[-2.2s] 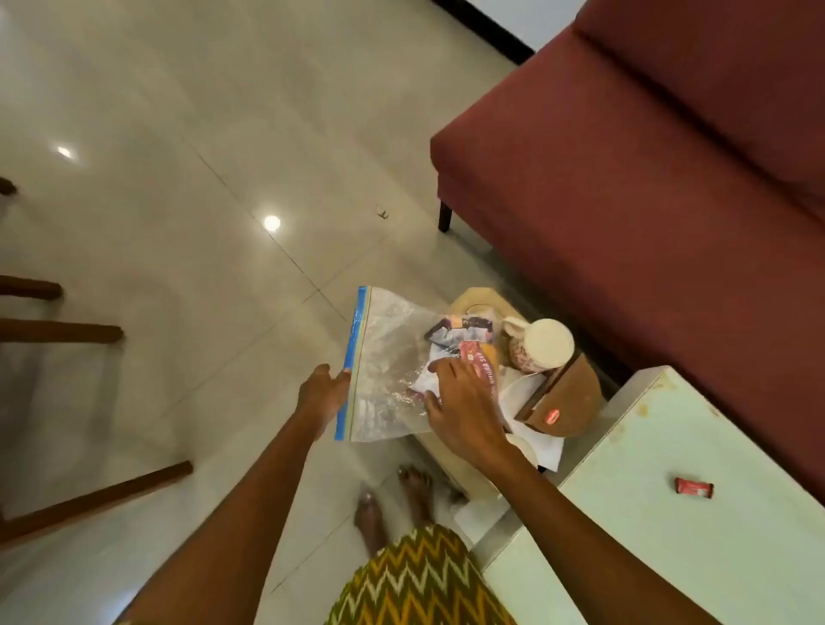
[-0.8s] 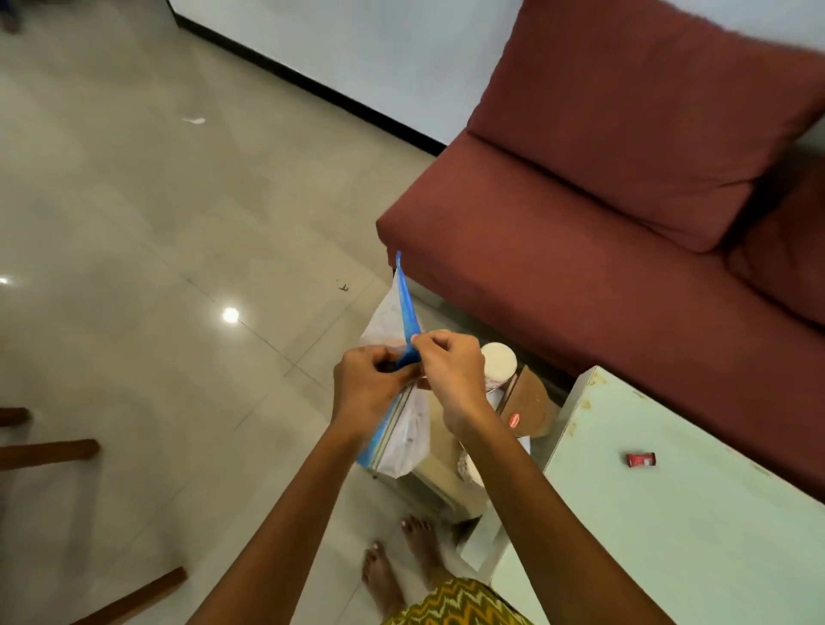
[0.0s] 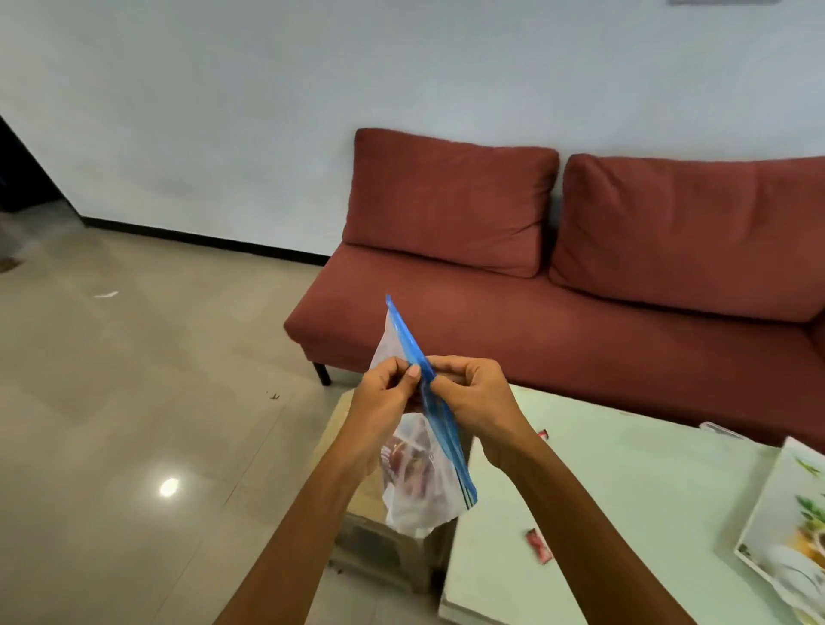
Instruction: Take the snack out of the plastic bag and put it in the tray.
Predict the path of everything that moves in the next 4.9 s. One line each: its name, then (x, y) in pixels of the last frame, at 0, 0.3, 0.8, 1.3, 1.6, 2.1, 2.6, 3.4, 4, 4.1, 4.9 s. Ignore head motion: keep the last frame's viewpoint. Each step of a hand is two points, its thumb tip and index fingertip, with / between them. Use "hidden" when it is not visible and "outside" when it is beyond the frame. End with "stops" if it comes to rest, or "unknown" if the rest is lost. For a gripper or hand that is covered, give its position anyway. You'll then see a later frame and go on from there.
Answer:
clear zip bag with blue seal: (420, 438) (610, 492) outside outside outside outside outside outside outside outside outside
red and yellow aloo bhujia packet: (410, 466) (644, 545) outside outside outside outside outside outside outside outside outside
left hand: (416, 366)/(431, 376) (596, 405)/(615, 425) outside outside outside outside outside outside outside outside outside
right hand: (431, 382)/(413, 362) (607, 413)/(595, 410) outside outside outside outside outside outside outside outside outside

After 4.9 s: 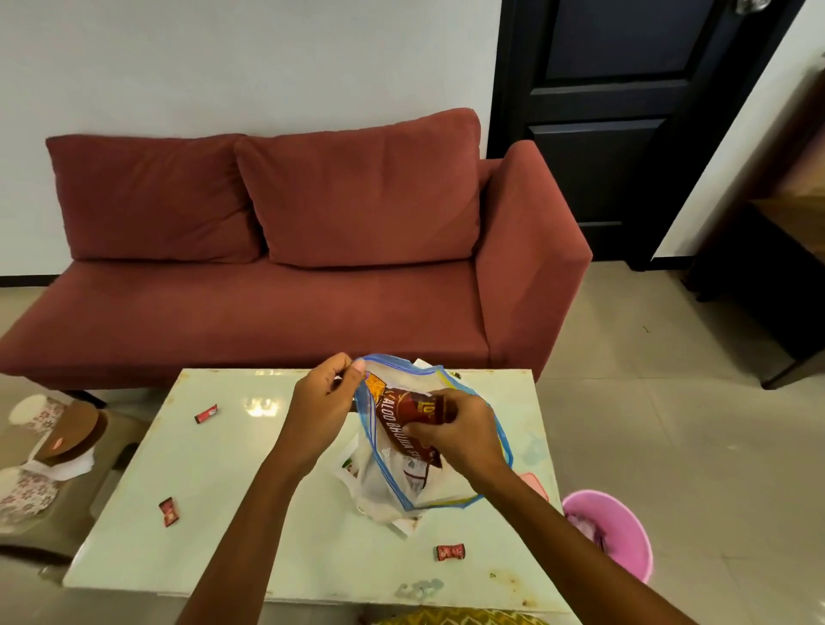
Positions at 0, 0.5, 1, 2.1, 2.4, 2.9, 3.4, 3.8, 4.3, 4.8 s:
clear zip bag with blue seal: (419, 451) (367, 423) (371, 393) (403, 399) (412, 394) (415, 392) (395, 390) (388, 375) (390, 391) (387, 391)
red and yellow aloo bhujia packet: (406, 416) (418, 338) (457, 371) stops
salted peanuts packet: hidden (343, 415) (351, 382) (386, 384) (390, 377) (404, 404) (420, 356) (466, 332) (440, 374) (431, 371)
red and yellow aloo bhujia packet: hidden (357, 443) (360, 401) (392, 398) (390, 396) (386, 392) (383, 387) (384, 371) (384, 388) (378, 385)
left hand: (360, 359)/(356, 388) (303, 366)/(310, 388) (326, 354)/(331, 374) (368, 370)/(368, 390) (379, 371)/(377, 389) (382, 371)/(384, 385) (361, 362)/(366, 378) (343, 362)/(355, 374) (347, 376)/(359, 389) (348, 378)/(358, 391)
right hand: (403, 424)/(417, 399) (433, 334)/(438, 323) (460, 367)/(466, 359) (447, 341)/(448, 338) (393, 398)/(400, 408) (399, 397)/(404, 402) (413, 368)/(424, 352) (458, 347)/(466, 336) (437, 381)/(445, 383) (436, 372)/(445, 365)

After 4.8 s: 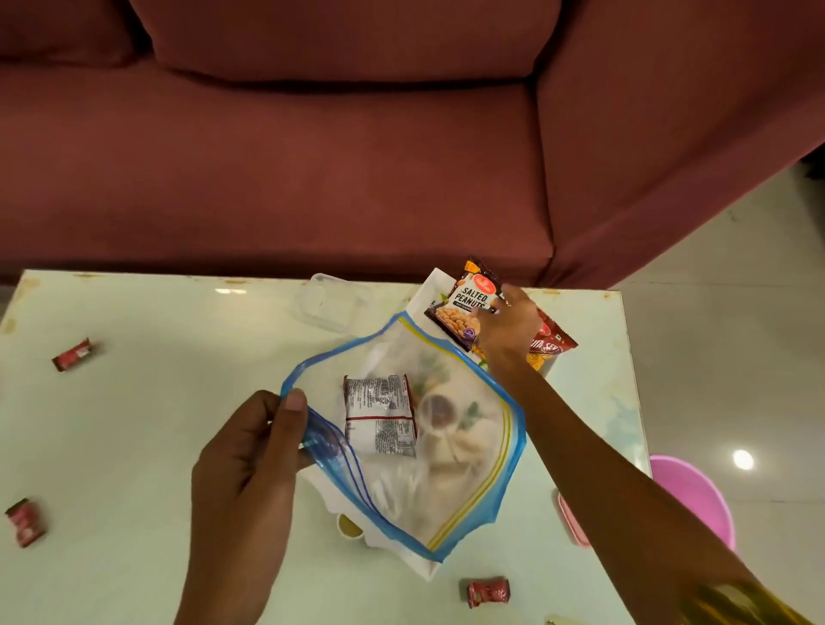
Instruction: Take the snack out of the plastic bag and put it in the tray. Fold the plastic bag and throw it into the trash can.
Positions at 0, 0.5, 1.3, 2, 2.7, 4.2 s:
clear zip bag with blue seal: (406, 436) (461, 540) (375, 572) (368, 465) (381, 469) hidden
red and yellow aloo bhujia packet: (379, 415) (370, 435) (356, 469) (516, 295) (477, 344) hidden
left hand: (290, 401)/(321, 434) (320, 462)/(343, 485) (243, 469)/(234, 544) (227, 439)/(237, 499) (249, 440)/(277, 492) unknown
right hand: (480, 307)/(495, 292) (412, 439)/(399, 433) (385, 456)/(354, 453) (559, 285)/(553, 287) (497, 327)/(504, 316) unknown

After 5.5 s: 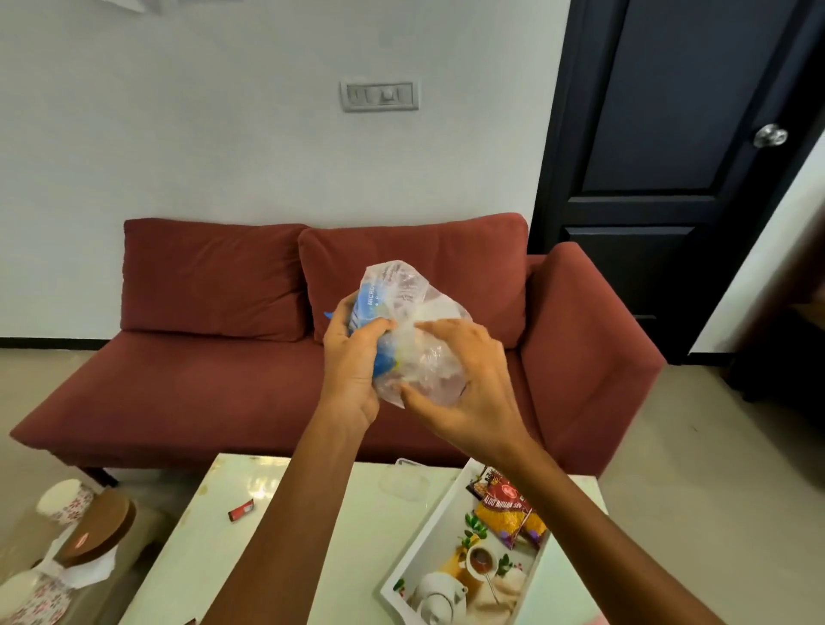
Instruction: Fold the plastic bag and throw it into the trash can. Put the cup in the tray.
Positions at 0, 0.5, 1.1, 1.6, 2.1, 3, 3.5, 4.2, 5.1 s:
clear zip bag with blue seal: (407, 332) (484, 431) (731, 541) outside outside stops
left hand: (390, 321)/(376, 290) (478, 400)/(493, 390) (716, 471)/(698, 436) (710, 563)/(703, 550) (685, 603)/(680, 594) (637, 514)/(638, 501) (355, 492)/(358, 478) outside (27, 578)/outside
right hand: (400, 382)/(418, 323) (464, 477)/(462, 383) (751, 575)/(757, 518) outside outside (701, 554)/(709, 536) (436, 470)/(446, 451) outside (18, 518)/(64, 477)

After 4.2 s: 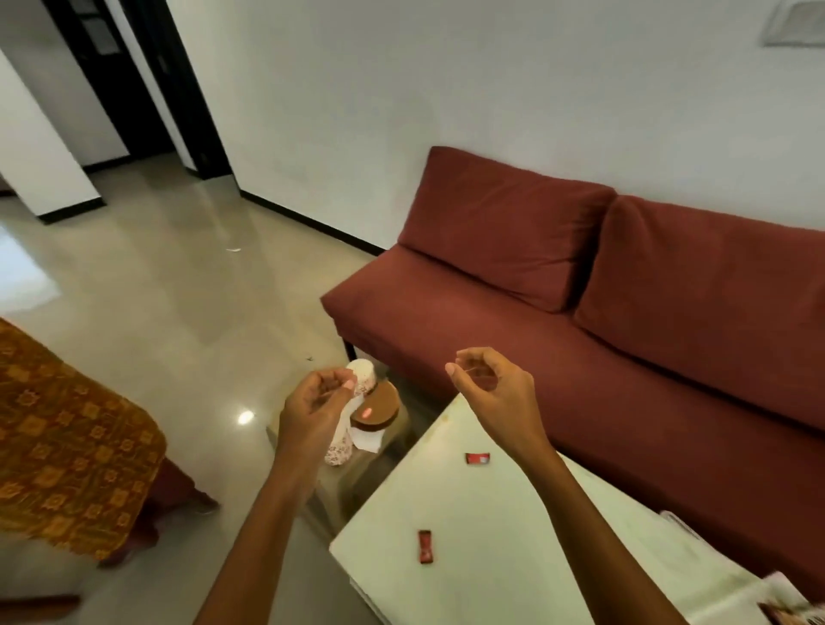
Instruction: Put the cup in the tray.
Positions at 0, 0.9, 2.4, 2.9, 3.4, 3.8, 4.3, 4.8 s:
cream mug with floral pattern: (360, 376) (360, 376) (432, 368) outside outside outside outside outside
cream mug with floral pattern: (338, 446) (338, 446) (372, 382) (618, 563) outside outside outside outside
left hand: (351, 380)/(351, 370) (346, 427)/(323, 406) (384, 409)/(379, 357) (628, 623)/(617, 519) outside outside outside outside
right hand: (448, 364)/(453, 357) (343, 376)/(370, 358) (406, 372)/(459, 361) outside outside outside outside outside

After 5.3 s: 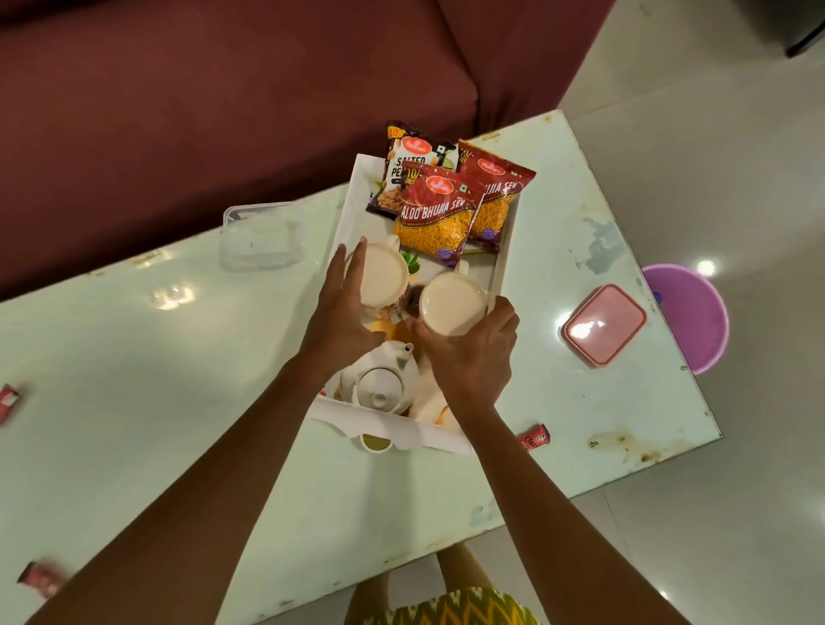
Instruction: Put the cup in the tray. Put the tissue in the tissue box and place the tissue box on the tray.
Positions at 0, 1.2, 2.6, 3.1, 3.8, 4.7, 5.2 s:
left hand: (400, 328)/(364, 237) outside outside outside outside outside outside
right hand: (408, 315)/(492, 298) outside outside outside outside outside outside

